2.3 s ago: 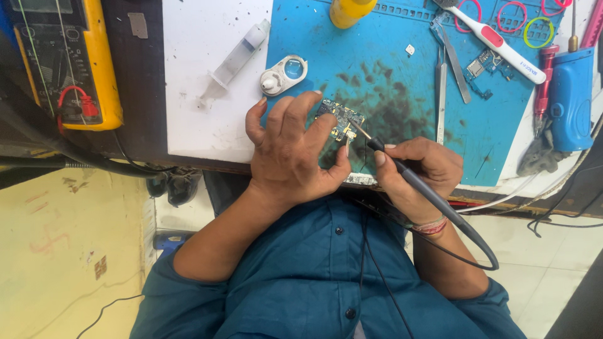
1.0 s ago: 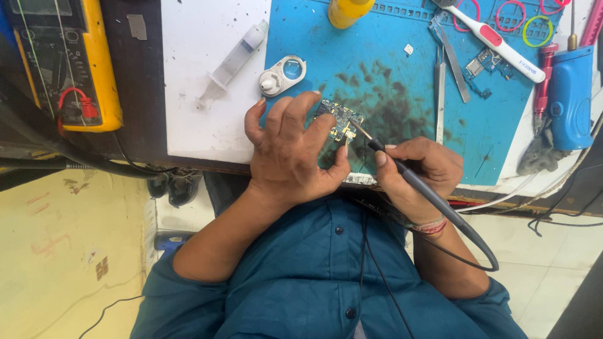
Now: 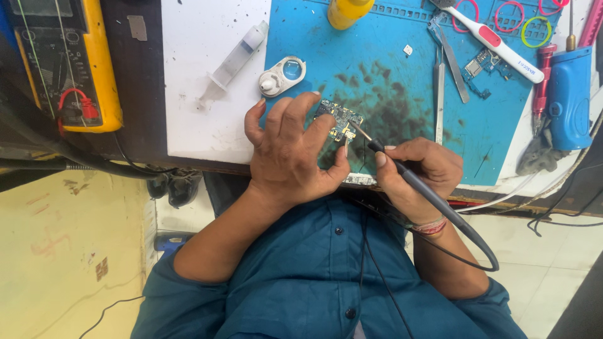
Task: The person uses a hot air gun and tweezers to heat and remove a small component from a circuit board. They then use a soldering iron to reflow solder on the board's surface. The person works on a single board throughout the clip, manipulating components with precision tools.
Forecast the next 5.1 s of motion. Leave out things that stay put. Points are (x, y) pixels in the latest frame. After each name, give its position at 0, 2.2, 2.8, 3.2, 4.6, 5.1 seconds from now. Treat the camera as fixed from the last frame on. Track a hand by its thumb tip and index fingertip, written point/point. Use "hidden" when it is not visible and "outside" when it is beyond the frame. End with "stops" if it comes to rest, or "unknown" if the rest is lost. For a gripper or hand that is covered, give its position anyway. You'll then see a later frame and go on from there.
metal tweezers: (438, 100) (438, 100) (432, 117) (508, 148) (417, 142) (418, 141)
small circuit board: (339, 121) hidden (328, 150) (328, 150) (330, 129) (330, 129)
left hand: (343, 148)/(327, 122) (250, 194)/(237, 193) (298, 196)/(291, 193) (307, 168)/(300, 156) (317, 150)/(311, 139) (319, 149)/(313, 140)

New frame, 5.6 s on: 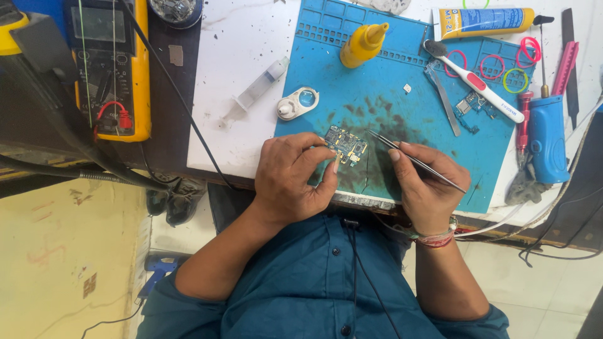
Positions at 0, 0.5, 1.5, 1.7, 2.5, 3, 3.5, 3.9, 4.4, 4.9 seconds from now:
metal tweezers: (417, 162) (415, 162) (415, 163) (414, 162) (405, 171) (404, 173) (404, 172) (414, 168) (416, 173) (350, 229)
black and yellow hot air gun: (25, 68) (25, 68) (25, 68) (25, 68) (25, 68) (25, 68) (25, 68) (25, 68) (19, 67) (220, 135)
left hand: (333, 165)/(329, 154) (333, 165)/(329, 153) (333, 165)/(329, 154) (333, 164)/(329, 153) (332, 164)/(327, 153) (332, 164)/(328, 153) (332, 164)/(327, 152) (275, 176)/(265, 168) (76, 117)/(48, 115) (211, 193)/(171, 178)
right hand: (397, 153)/(403, 144) (396, 154)/(402, 145) (393, 154)/(400, 145) (394, 155)/(400, 146) (384, 166)/(389, 157) (382, 166)/(387, 157) (381, 166)/(387, 158) (393, 159)/(403, 149) (398, 161)/(407, 149) (332, 215)/(336, 229)

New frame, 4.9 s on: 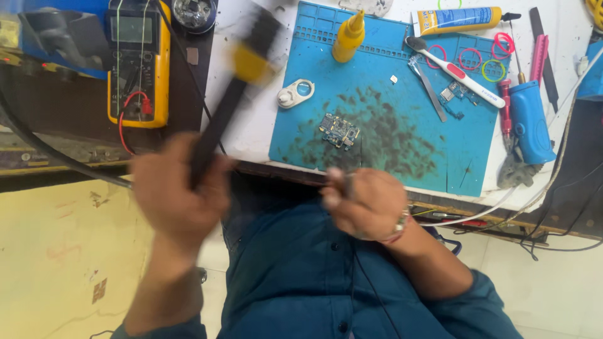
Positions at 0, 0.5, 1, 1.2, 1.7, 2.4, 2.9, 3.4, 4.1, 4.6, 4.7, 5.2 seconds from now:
metal tweezers: (347, 186) (313, 167) (382, 135) (372, 128) (408, 134) (405, 133) (402, 133) (399, 136) (392, 142) (397, 148) stops
black and yellow hot air gun: (233, 94) (321, 155) (243, 126) (269, 91) (299, 44) (262, 40) (310, 27) stops
small circuit board: (339, 131) (339, 131) (339, 131) (341, 125) (348, 108) stops
left hand: (223, 154)/(189, 138) (304, 250)/(284, 213) (203, 131)/(206, 126) (251, 62)/(250, 76) (315, 13)/(303, 37) (272, 24)/(262, 42) (350, 46)/(327, 63) (345, 14)/(325, 38) (346, 18)/(328, 41) stops
right hand: (331, 181)/(334, 189) (293, 174)/(288, 157) (347, 154)/(370, 121) (342, 143)/(358, 114) (388, 128)/(393, 113) (393, 123)/(399, 109) (391, 125)/(402, 110) (386, 126)/(395, 113) (382, 136)/(389, 128) stops

